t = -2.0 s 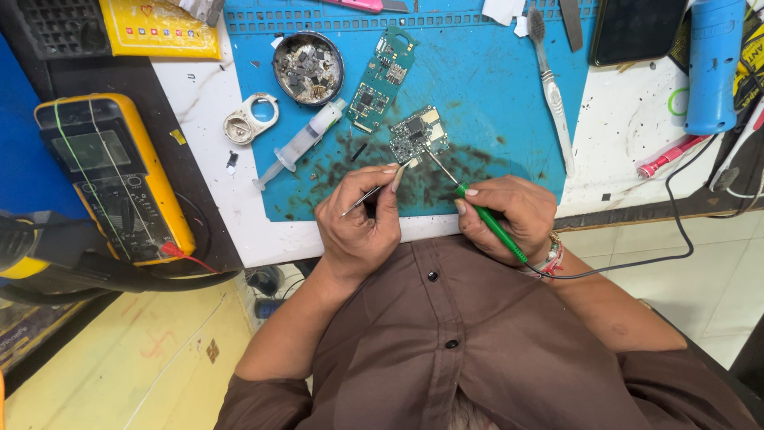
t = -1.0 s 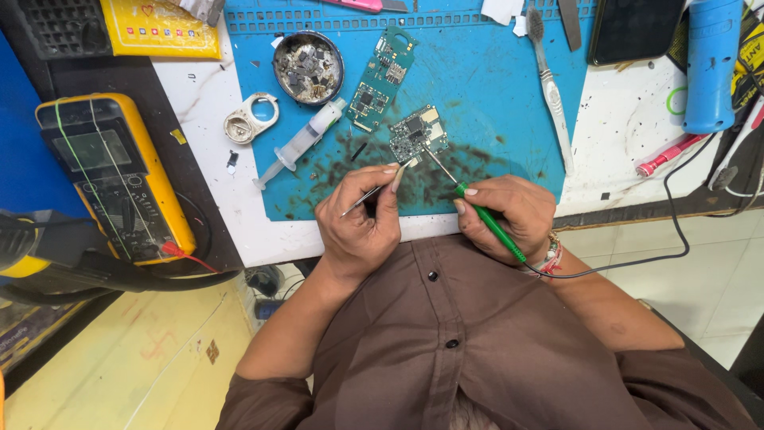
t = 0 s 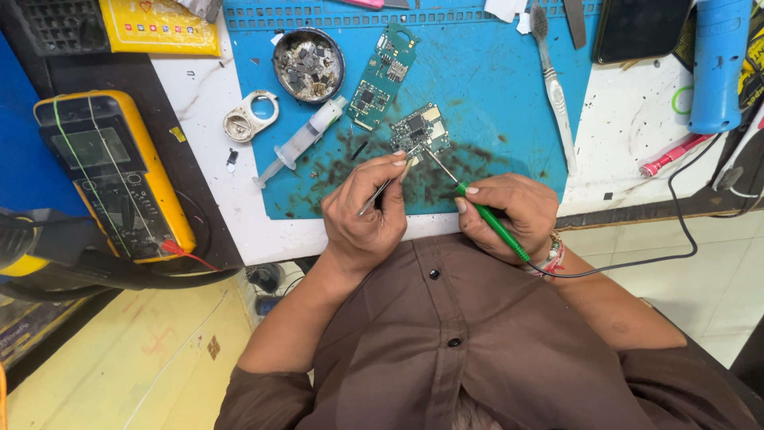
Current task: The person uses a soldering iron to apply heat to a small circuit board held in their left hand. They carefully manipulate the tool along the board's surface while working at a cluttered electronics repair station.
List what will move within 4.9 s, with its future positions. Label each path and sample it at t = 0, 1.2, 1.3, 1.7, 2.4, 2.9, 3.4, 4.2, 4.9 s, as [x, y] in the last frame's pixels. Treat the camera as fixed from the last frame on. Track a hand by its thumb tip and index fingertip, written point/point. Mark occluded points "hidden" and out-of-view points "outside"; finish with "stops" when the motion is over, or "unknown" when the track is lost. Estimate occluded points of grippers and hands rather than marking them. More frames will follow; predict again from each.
green soldering iron: [485, 213] [505, 193] [505, 188] [506, 186] [503, 184] [503, 181] stops
right hand: [459, 199]/[473, 191] [478, 181]/[492, 171] [479, 176]/[492, 169] [479, 173]/[491, 168] [477, 172]/[490, 168] stops

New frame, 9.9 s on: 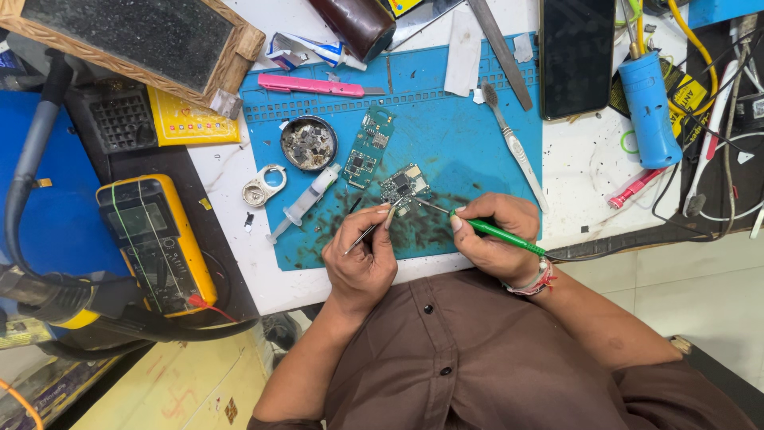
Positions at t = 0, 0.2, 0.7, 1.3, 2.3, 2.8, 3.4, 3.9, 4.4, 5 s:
green soldering iron: [480, 225] [480, 225] [479, 225] [479, 226] [479, 226] [480, 225] [484, 225] [439, 186] [466, 199] [475, 242]
right hand: [455, 218]/[464, 215] [454, 217]/[463, 215] [453, 219]/[464, 215] [453, 220]/[463, 216] [452, 219]/[463, 215] [453, 219]/[463, 215] [459, 216]/[463, 208] [396, 226]/[424, 165] [451, 210]/[450, 169] [455, 234]/[467, 228]

